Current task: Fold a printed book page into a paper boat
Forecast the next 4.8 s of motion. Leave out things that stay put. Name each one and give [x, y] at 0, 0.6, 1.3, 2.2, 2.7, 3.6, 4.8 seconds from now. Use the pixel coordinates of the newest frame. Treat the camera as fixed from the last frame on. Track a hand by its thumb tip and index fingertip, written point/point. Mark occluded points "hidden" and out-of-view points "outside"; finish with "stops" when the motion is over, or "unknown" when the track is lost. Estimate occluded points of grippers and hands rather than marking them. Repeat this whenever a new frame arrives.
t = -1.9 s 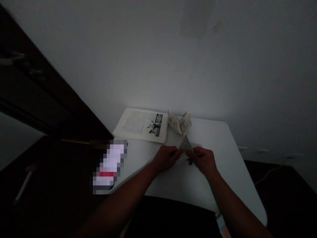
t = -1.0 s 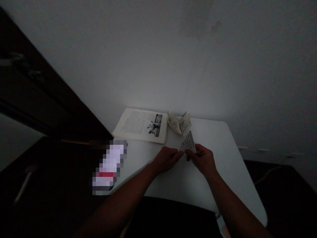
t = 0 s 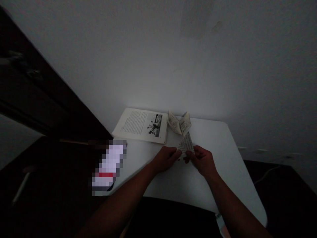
folded printed book page: [186, 146] [181, 151] [181, 161] [184, 168] [180, 156] [178, 152] [182, 154]
left hand: [182, 152]/[178, 161] [180, 149]/[173, 158] [183, 154]/[176, 163] [185, 162]/[177, 168] [181, 150]/[176, 159] [178, 147]/[176, 155] [181, 152]/[186, 147]
right hand: [187, 154]/[187, 152] [186, 156]/[186, 158] [186, 155]/[186, 161] [186, 153]/[184, 157] [182, 157]/[183, 162] [181, 157]/[185, 164] [186, 152]/[184, 157]

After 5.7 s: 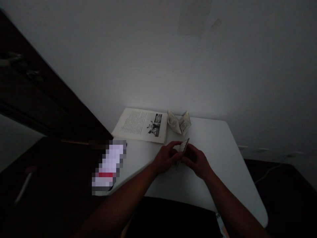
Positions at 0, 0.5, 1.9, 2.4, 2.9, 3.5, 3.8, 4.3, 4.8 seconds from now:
folded printed book page: [182, 151] [183, 152] [190, 155] [188, 155] [188, 156] [181, 147] stops
left hand: [183, 155]/[182, 145] [182, 154]/[182, 144] [182, 152]/[183, 146] [183, 155]/[183, 145] [183, 156]/[184, 148] [173, 143]/[177, 140] [173, 142]/[176, 139] [175, 144]/[176, 141] [176, 145]/[176, 145]
right hand: [182, 159]/[181, 145] [184, 158]/[183, 143] [191, 155]/[182, 157] [192, 157]/[179, 158] [193, 156]/[178, 160] [199, 151]/[188, 148] [194, 149]/[188, 143] [191, 152]/[188, 145] [191, 151]/[189, 146]

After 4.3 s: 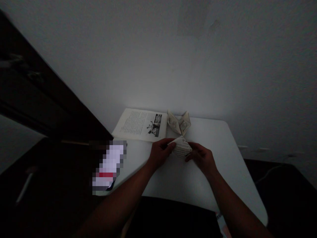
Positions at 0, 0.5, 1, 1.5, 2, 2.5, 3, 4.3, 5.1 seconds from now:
left hand: [175, 144]/[176, 141] [176, 145]/[176, 145] [176, 145]/[177, 145] [178, 148]/[179, 150] [180, 151]/[178, 155] [177, 151]/[180, 147] [174, 148]/[179, 145] [175, 146]/[176, 145] [176, 149]/[176, 143]

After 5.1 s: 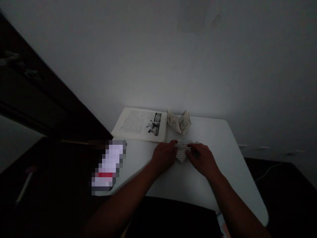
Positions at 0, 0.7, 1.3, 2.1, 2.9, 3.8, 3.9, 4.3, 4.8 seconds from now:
left hand: [176, 149]/[176, 143] [177, 153]/[179, 149] [182, 161]/[181, 148] [182, 163]/[181, 148] [182, 164]/[180, 148] [179, 158]/[179, 149] [180, 157]/[180, 148] stops
right hand: [187, 152]/[187, 146] [185, 154]/[185, 149] [185, 160]/[184, 151] [183, 159]/[181, 149] [182, 157]/[181, 147] [183, 151]/[180, 147] [183, 148]/[181, 147] [180, 143]/[183, 145] [188, 150]/[190, 151]

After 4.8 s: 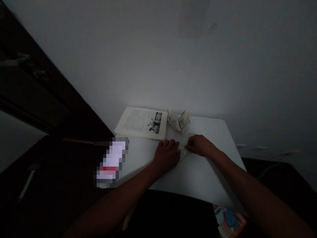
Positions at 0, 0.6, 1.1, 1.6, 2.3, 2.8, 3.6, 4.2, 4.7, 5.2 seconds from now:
left hand: [180, 153]/[180, 144] [180, 153]/[179, 144] [175, 160]/[180, 144] [175, 149]/[177, 147] [173, 150]/[174, 147] [176, 154]/[180, 148] [175, 154]/[180, 148] [175, 154]/[180, 150] [175, 154]/[179, 149] [174, 152]/[174, 150]
right hand: [187, 147]/[189, 148] [190, 154]/[187, 150] [191, 153]/[187, 150] [191, 152]/[189, 152] [184, 149]/[192, 158] [183, 147]/[187, 151] [185, 146]/[188, 150] [185, 149]/[184, 145] [182, 153]/[181, 144] [181, 155]/[182, 148]

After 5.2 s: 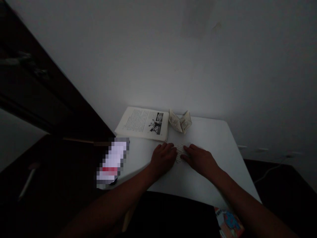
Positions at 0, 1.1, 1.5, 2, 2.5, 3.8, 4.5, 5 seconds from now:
left hand: [176, 154]/[175, 151] [176, 166]/[176, 157] [173, 158]/[171, 160] [175, 156]/[172, 159] [172, 160]/[173, 159] [179, 168]/[176, 161] [179, 168]/[176, 158] [177, 157]/[173, 156]
right hand: [183, 156]/[183, 149] [185, 165]/[182, 158] [184, 160]/[183, 158] [183, 156]/[185, 159] [188, 163]/[183, 159] [188, 165]/[183, 160] [185, 168]/[183, 157] [181, 157]/[184, 159]

